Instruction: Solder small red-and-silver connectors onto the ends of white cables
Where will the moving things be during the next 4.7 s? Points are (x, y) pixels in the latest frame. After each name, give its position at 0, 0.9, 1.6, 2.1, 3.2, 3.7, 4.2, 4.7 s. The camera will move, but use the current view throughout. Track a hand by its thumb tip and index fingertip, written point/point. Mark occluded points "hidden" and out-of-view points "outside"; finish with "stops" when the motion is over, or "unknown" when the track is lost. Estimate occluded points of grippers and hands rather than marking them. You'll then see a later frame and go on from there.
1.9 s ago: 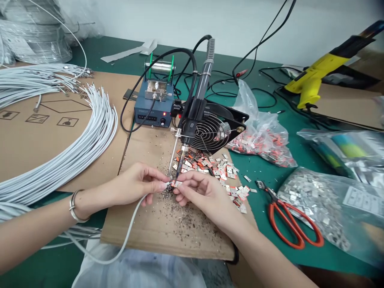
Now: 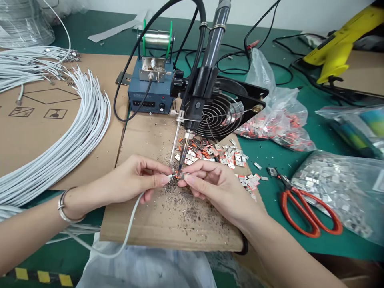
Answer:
left hand: (171, 180)/(175, 177) (170, 179)/(164, 182) stops

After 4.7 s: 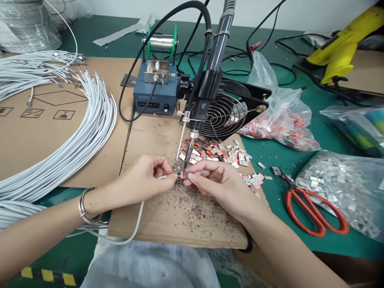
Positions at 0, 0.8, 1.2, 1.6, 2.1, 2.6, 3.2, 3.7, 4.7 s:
white cable: (137, 227) (135, 234) (136, 236) (137, 232) stops
red-and-silver connector: (185, 175) (183, 186) (183, 188) (186, 180) stops
left hand: (173, 179)/(169, 181) (177, 184)/(173, 191) (178, 185)/(174, 192) (174, 182)/(173, 186) (174, 177)/(172, 183) stops
right hand: (186, 176)/(184, 172) (188, 186)/(178, 184) (189, 186)/(182, 189) (186, 182)/(184, 177) (185, 179)/(186, 174) (187, 177)/(187, 177) (184, 181)/(188, 178) (184, 178)/(186, 176) (186, 177)/(188, 176)

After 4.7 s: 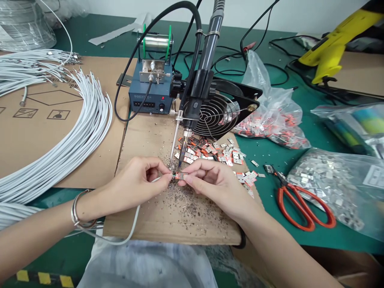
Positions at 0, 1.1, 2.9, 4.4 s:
white cable: (133, 229) (132, 252) hidden hidden
red-and-silver connector: (181, 176) (188, 198) hidden hidden
white cable: hidden hidden outside (62, 274)
left hand: (171, 177)/(169, 182) (180, 207)/(171, 206) (172, 287)/(187, 266) (169, 279)/(164, 277)
right hand: (180, 176)/(182, 175) (187, 201)/(189, 197) unknown

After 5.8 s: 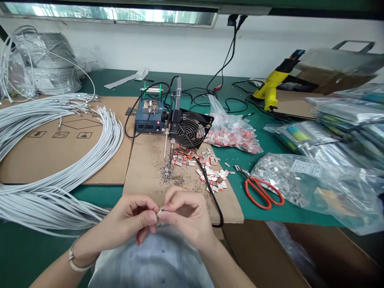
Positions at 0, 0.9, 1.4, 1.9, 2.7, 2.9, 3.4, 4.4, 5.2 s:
white cable: (106, 211) (88, 213) (127, 194) (129, 190) (127, 188) (128, 188) (129, 186) (127, 189) (125, 187)
red-and-silver connector: hidden hidden (181, 174) (174, 168) stops
left hand: (161, 212)/(155, 224) (153, 187)/(158, 186) (166, 172)/(169, 176) (168, 171)/(172, 174) (168, 169)/(170, 173) stops
right hand: (158, 214)/(166, 221) (197, 172)/(194, 171) (180, 174)/(181, 176) (172, 167)/(174, 168) stops

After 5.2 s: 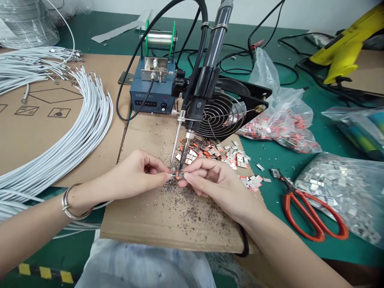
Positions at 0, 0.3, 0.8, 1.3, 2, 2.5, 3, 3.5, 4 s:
white cable: (103, 205) (102, 205) (105, 205) (99, 208) (157, 178) (170, 177) (155, 179) stops

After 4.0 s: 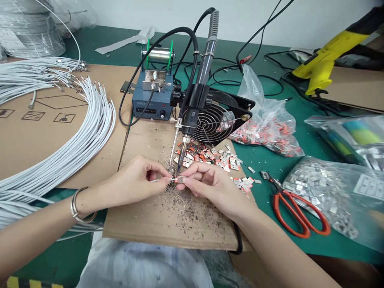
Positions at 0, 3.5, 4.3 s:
right hand: (181, 179)/(182, 179) outside/(245, 265) outside

